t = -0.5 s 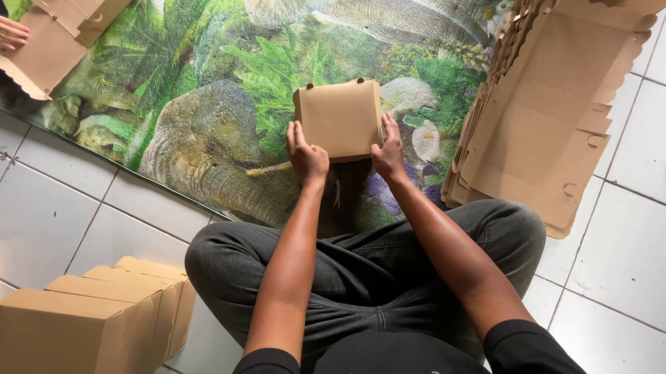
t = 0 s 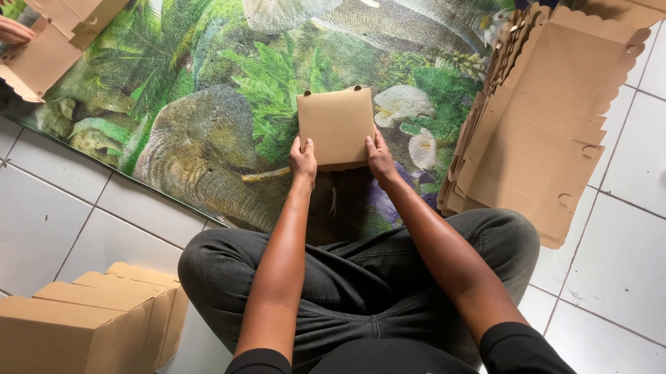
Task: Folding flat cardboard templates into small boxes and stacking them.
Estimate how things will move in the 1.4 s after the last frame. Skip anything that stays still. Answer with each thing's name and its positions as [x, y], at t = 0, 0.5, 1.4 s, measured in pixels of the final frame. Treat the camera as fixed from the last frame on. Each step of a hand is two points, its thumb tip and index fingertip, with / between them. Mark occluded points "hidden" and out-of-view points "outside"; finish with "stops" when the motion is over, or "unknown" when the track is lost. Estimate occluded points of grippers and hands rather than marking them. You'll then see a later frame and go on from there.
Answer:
folded brown cardboard box: [336, 128] [319, 105] outside
left hand: [310, 138]/[303, 130] [289, 131]/[270, 118] outside
right hand: [365, 136]/[368, 121] [380, 120]/[372, 96] outside

